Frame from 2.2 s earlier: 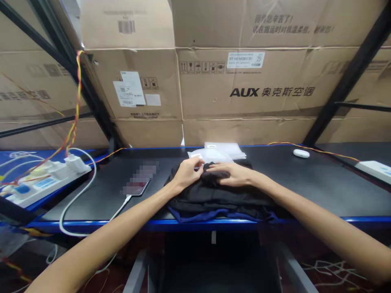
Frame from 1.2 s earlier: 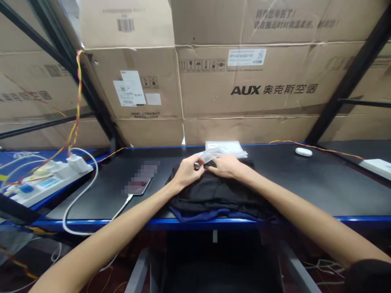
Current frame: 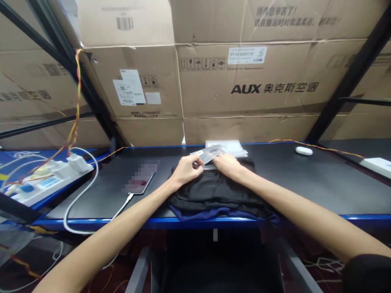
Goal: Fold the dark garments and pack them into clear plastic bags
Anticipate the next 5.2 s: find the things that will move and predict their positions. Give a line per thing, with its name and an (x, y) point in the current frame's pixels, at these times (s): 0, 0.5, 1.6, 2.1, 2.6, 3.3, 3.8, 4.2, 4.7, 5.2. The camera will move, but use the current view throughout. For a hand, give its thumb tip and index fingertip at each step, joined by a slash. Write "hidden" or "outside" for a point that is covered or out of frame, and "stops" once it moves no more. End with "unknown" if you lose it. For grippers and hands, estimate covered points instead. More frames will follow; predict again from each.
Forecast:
frosted clear plastic bag: (210, 154) (209, 156) (207, 156) (215, 158) (215, 158) (190, 149) (187, 149) stops
black garment: (216, 190) (216, 190) (216, 190) (216, 190) (216, 190) (216, 190) (216, 190) (216, 190) (221, 182) (222, 180)
left hand: (201, 168)/(203, 167) (189, 161)/(201, 155) (222, 170)/(219, 170) (197, 164)/(196, 166) (198, 164)/(204, 155) (188, 154)/(188, 151) (206, 180)/(210, 167) (206, 183)/(211, 169) (204, 159)/(203, 154) (200, 158)/(205, 156)
right hand: (215, 159)/(210, 160) (235, 162)/(228, 160) (227, 168)/(223, 171) (237, 167)/(237, 172) (236, 166)/(235, 171) (228, 173)/(224, 173) (225, 183)/(217, 169) (226, 185)/(217, 170) (237, 160)/(234, 159) (246, 164)/(241, 163)

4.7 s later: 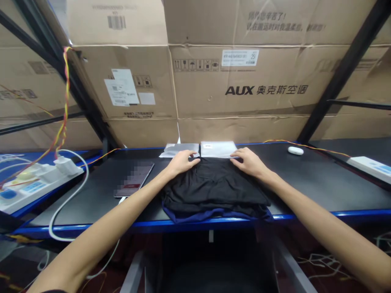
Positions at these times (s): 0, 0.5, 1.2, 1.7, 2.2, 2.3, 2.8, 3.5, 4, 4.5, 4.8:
black garment: (214, 183) (215, 180) (215, 187) (215, 188) (214, 186) (213, 181) (212, 177) (204, 176) (215, 174) (224, 177) (221, 177)
left hand: (199, 160)/(197, 155) (195, 159)/(199, 157) (204, 170)/(206, 166) (193, 182)/(197, 176) (179, 191)/(176, 192) (180, 184)/(176, 185) (183, 168)/(178, 169) (172, 171)/(166, 174) (206, 164)/(206, 159) (219, 178)/(219, 177) (205, 174)/(189, 182)
right hand: (231, 160)/(229, 159) (239, 164)/(235, 163) (238, 174)/(231, 173) (242, 182)/(236, 176) (249, 186)/(244, 187) (247, 178)/(244, 180) (243, 173)/(245, 175) (207, 182)/(200, 172) (222, 176)/(213, 174) (241, 178)/(234, 171) (242, 178)/(234, 172)

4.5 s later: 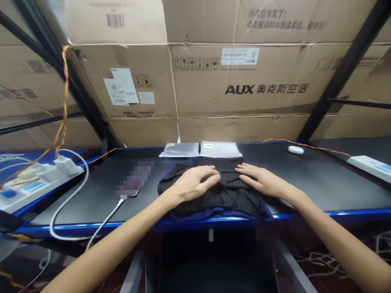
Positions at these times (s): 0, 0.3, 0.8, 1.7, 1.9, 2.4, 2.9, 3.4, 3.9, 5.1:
black garment: (224, 177) (221, 176) (226, 172) (236, 177) (234, 179) (234, 179) (234, 179) (234, 179) (233, 176) (214, 176)
frosted clear plastic bag: (220, 150) (220, 150) (220, 150) (220, 150) (220, 150) (220, 150) (222, 149) (209, 154) (203, 154) (209, 155)
left hand: (218, 178)/(219, 176) (205, 173)/(189, 181) (220, 162)/(215, 157) (204, 181)/(204, 165) (201, 182)/(202, 168) (211, 165)/(211, 159) (208, 161)/(211, 155) (195, 169)/(207, 165) (200, 162)/(200, 166) (202, 167)/(206, 162)
right hand: (241, 177)/(234, 170) (241, 178)/(234, 171) (259, 173)/(250, 164) (238, 178)/(227, 164) (233, 186)/(222, 171) (234, 185)/(223, 172) (235, 186)/(223, 171) (237, 187)/(222, 174) (237, 184)/(223, 175) (221, 188)/(205, 176)

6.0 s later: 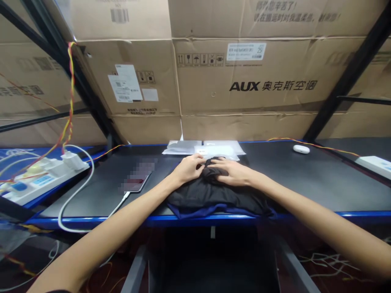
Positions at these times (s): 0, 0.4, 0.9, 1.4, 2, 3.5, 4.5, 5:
black garment: (215, 173) (214, 166) (214, 162) (212, 159) (212, 158) (216, 154) (215, 160) hidden
left hand: (203, 166)/(208, 164) (200, 166)/(207, 166) (201, 166)/(206, 166) (201, 167)/(207, 168) (201, 167)/(206, 168) (202, 168)/(206, 170) (201, 163)/(197, 166) (218, 171)/(219, 168)
right hand: (217, 178)/(207, 167) (214, 167)/(210, 161) (213, 167)/(214, 159) (211, 163)/(211, 161) (214, 162)/(211, 161) (208, 168)/(209, 162) (241, 164)/(233, 162) (236, 169)/(232, 170)

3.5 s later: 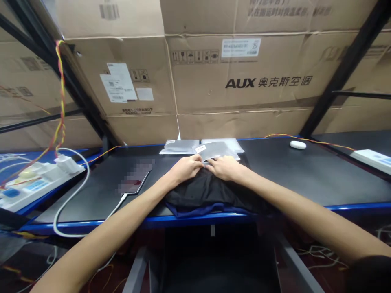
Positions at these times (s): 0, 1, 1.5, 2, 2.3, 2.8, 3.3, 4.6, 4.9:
frosted clear plastic bag: (216, 151) (215, 155) (216, 156) (215, 155) (220, 157) (217, 159) (220, 159) (180, 141) (180, 141)
left hand: (200, 167)/(204, 169) (199, 163)/(195, 165) (216, 170)/(217, 166) (227, 171)/(225, 171) (215, 167)/(214, 169) (188, 164)/(190, 166) (208, 163)/(216, 158) (203, 181)/(207, 165) (202, 177)/(207, 164)
right hand: (206, 167)/(208, 161) (239, 162)/(231, 160) (234, 167)/(230, 168) (235, 170)/(234, 175) (238, 171)/(234, 173) (245, 170)/(238, 172) (244, 167)/(236, 168) (223, 184)/(214, 168) (224, 182)/(215, 169)

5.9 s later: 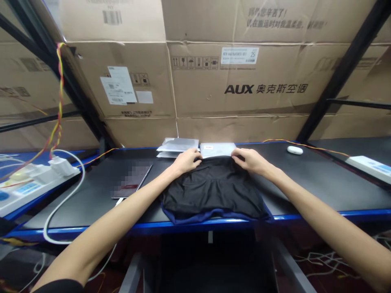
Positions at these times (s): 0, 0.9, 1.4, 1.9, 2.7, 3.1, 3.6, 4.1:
black garment: (213, 184) (214, 190) (213, 189) (213, 178) (201, 178) (207, 175) (224, 177) (224, 177)
left hand: (200, 160)/(202, 159) (194, 179)/(199, 176) (177, 222)/(182, 206) (184, 171)/(183, 173) (176, 180)/(158, 187) (186, 164)/(186, 162) (220, 188)/(226, 183) (204, 174)/(189, 183)
right hand: (234, 158)/(231, 159) (239, 179)/(232, 177) (257, 217)/(247, 205) (250, 177)/(249, 181) (208, 190)/(202, 176) (205, 190)/(197, 177) (236, 176)/(230, 168) (244, 188)/(235, 173)

